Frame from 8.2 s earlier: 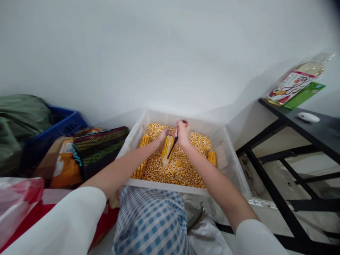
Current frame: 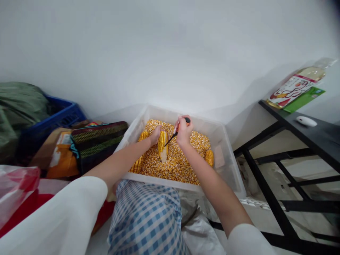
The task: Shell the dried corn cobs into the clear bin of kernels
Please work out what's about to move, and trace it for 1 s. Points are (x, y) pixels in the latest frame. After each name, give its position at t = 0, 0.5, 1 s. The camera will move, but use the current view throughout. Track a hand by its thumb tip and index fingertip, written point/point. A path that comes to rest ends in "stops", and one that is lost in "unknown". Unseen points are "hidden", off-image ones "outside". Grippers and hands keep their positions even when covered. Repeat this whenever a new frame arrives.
orange and black screwdriver: (176, 133) (175, 130) (178, 147)
right hand: (180, 116)/(181, 120) (180, 114)/(179, 120) (184, 144)/(182, 147)

